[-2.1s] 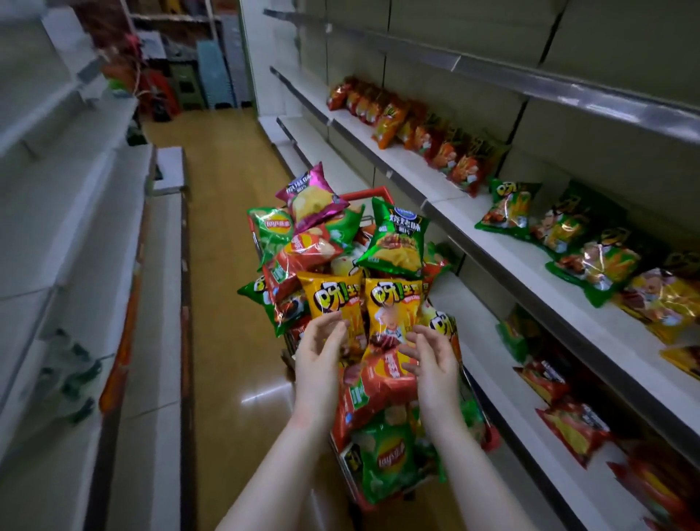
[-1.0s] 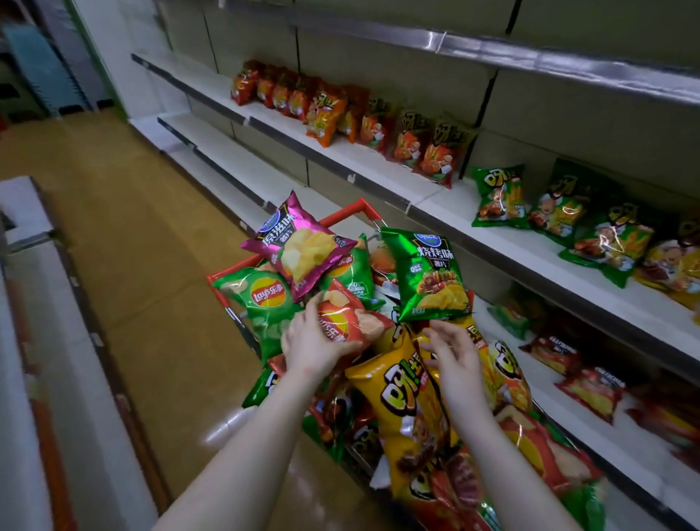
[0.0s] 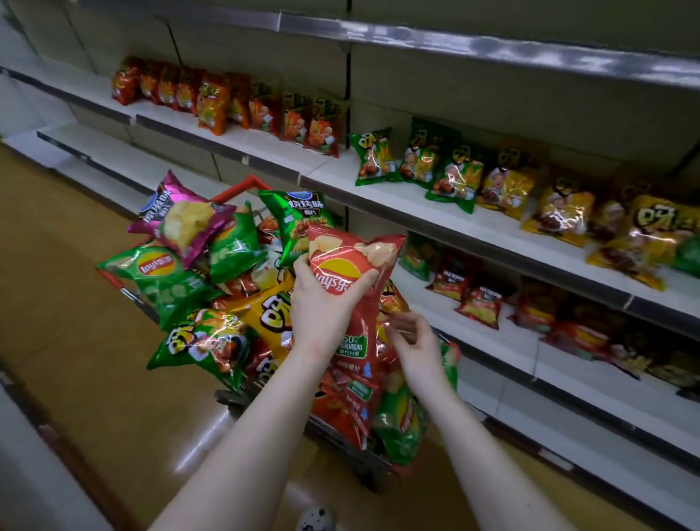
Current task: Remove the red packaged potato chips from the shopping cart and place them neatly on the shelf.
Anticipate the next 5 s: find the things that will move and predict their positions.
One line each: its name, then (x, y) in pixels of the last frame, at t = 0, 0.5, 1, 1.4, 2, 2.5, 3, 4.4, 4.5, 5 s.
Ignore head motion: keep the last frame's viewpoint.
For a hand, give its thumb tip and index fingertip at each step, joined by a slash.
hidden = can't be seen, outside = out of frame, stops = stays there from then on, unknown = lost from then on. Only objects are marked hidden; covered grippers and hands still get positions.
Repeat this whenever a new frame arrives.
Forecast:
red Lay's chip bag: (350, 296) (345, 292) (362, 302) (455, 324) outside outside outside outside outside outside
red Lay's chip bag: (366, 383) (381, 360) (381, 364) (505, 356) outside outside outside outside outside outside
left hand: (379, 269)/(313, 250) (359, 258)/(315, 240) (347, 254)/(339, 249) (457, 263)/(456, 262) outside outside outside outside outside outside
right hand: (384, 323)/(389, 313) (375, 344)/(420, 356) (376, 333)/(396, 346) (470, 342)/(492, 351) outside outside outside outside outside outside

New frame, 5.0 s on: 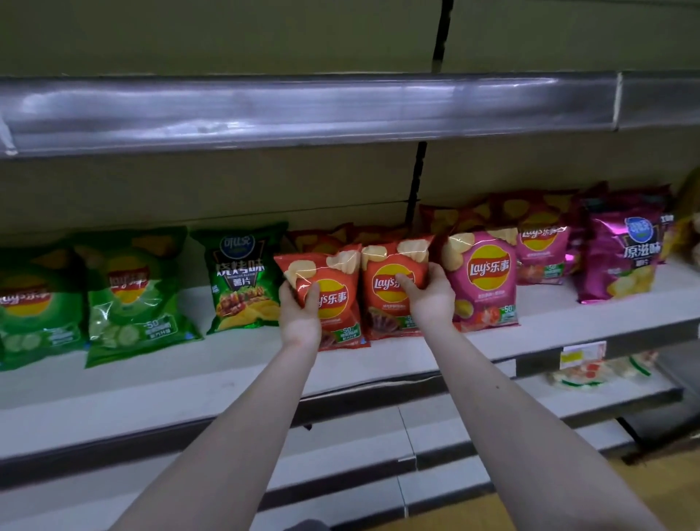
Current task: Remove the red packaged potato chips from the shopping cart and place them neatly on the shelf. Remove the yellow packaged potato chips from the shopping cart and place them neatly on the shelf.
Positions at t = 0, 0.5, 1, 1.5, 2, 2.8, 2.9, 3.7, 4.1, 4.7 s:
red Lay's chip bag: (325, 298) (331, 304) (336, 303) (333, 310) stops
left hand: (314, 281)/(296, 278) (343, 302)/(299, 304) (373, 286)/(355, 288) (323, 294)/(330, 292) unknown
right hand: (395, 268)/(420, 264) (398, 304)/(411, 280) (426, 277)/(421, 270) (366, 287)/(341, 287) unknown

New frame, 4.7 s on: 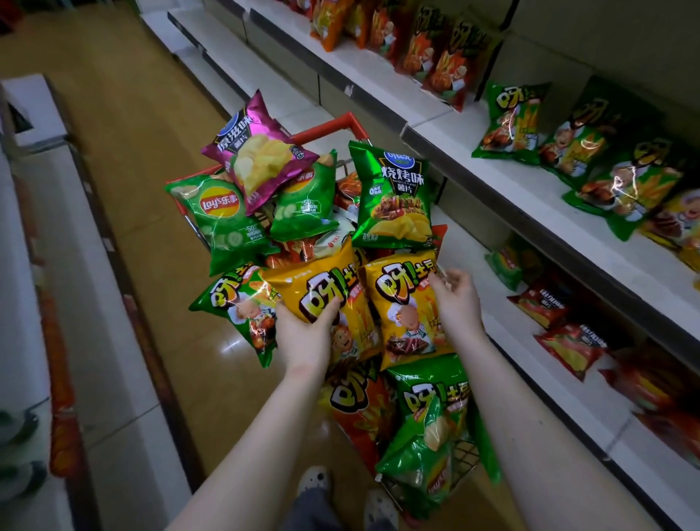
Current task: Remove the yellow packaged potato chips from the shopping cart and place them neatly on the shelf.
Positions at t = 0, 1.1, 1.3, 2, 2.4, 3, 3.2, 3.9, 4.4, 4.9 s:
yellow potato snack bag: (328, 307) (424, 255) (491, 267) outside hidden outside outside outside outside outside
yellow potato snack bag: (408, 307) (486, 255) (583, 281) hidden hidden outside outside outside outside outside
left hand: (336, 291)/(297, 293) (424, 209)/(366, 196) (502, 211)/(448, 197) unknown
right hand: (431, 270)/(443, 268) (465, 272)/(483, 264) (547, 288)/(578, 300) unknown

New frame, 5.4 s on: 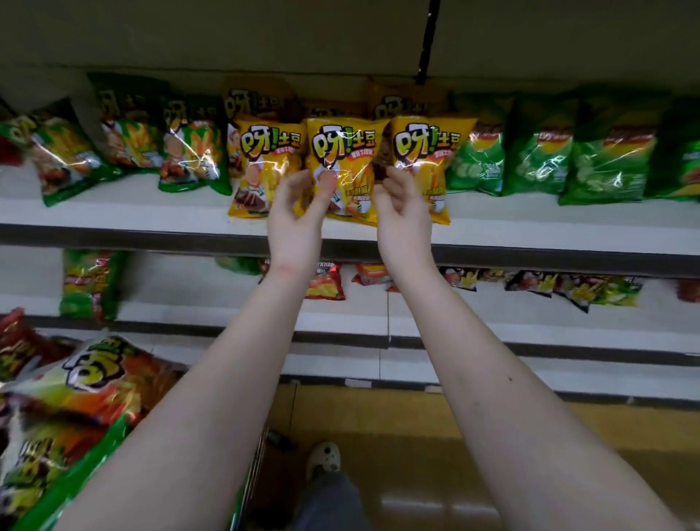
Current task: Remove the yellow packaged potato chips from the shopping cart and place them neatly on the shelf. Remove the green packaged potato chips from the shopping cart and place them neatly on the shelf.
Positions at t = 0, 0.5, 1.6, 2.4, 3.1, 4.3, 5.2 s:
left hand: (330, 182)/(314, 172) (291, 439)/(288, 391) unknown
right hand: (377, 182)/(383, 165) (388, 357)/(379, 332) outside outside outside unknown

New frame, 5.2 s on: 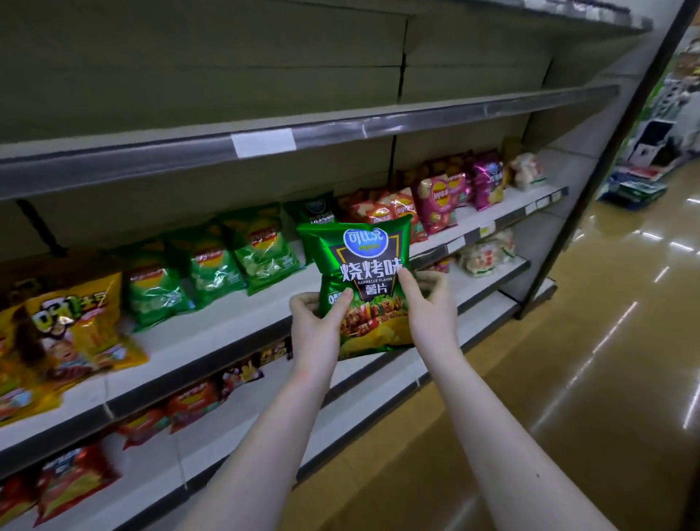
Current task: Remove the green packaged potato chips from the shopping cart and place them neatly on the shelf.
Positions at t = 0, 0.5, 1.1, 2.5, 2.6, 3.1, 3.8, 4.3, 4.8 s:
green Copico barbecue chip bag: (364, 287) (351, 228) (342, 232) (333, 247) stops
left hand: (351, 284)/(324, 290) (344, 239)/(330, 237) (349, 247)/(339, 245) (129, 326)/(69, 326) outside unknown
right hand: (402, 263)/(411, 272) (373, 224)/(372, 225) (360, 225)/(356, 227) (163, 305)/(140, 300) (53, 398)/(12, 399) unknown

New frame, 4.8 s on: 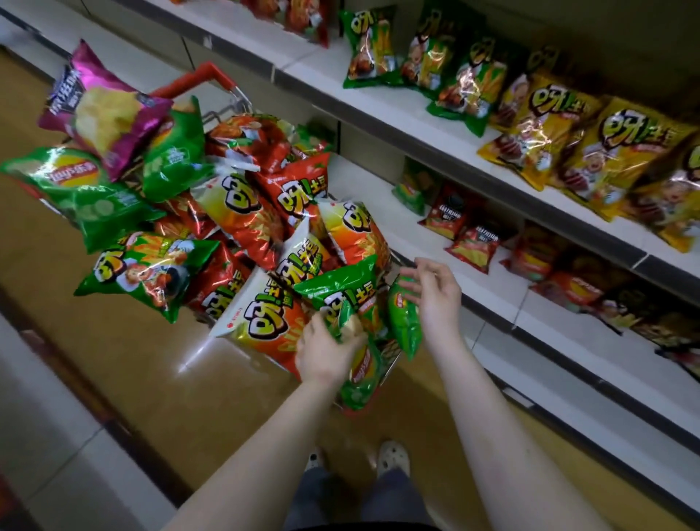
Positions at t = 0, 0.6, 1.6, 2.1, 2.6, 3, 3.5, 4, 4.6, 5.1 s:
green Lay's cucumber chip bag: (359, 361) (372, 329) (553, 199) (514, 217) (546, 213) outside outside outside outside outside
green Lay's cucumber chip bag: (404, 315) (404, 315) (414, 290) (407, 295) (473, 198) (651, 163) outside outside outside outside
left hand: (367, 328)/(322, 311) (377, 318)/(361, 281) (428, 293)/(392, 292) (424, 311)/(388, 292) (486, 207)/(460, 184) (668, 120)/(645, 128) outside outside outside outside
right hand: (420, 266)/(412, 262) (411, 254)/(407, 248) (594, 165)/(584, 163) (541, 183)/(542, 179) (585, 178)/(575, 174) outside outside outside outside outside

